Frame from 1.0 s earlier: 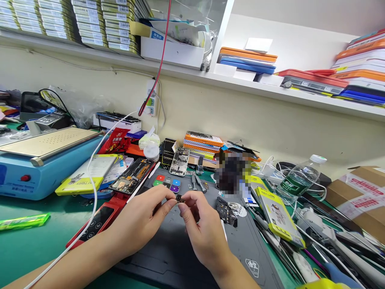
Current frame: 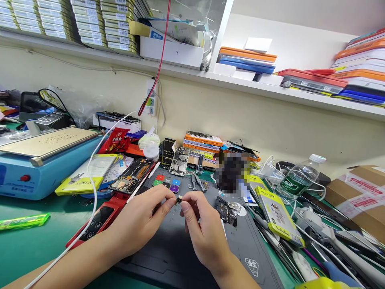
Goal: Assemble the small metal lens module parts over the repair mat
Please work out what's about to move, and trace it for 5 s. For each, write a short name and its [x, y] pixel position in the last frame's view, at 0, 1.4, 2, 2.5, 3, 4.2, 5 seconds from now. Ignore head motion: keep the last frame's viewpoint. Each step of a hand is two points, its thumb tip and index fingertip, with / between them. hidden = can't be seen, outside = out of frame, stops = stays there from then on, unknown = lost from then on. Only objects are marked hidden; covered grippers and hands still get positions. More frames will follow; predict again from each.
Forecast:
left hand: [173, 199]/[173, 207] [172, 196]/[174, 204] [171, 195]/[173, 203] [171, 195]/[174, 201] [170, 195]/[174, 202] [170, 195]/[175, 199] [170, 194]/[175, 198]

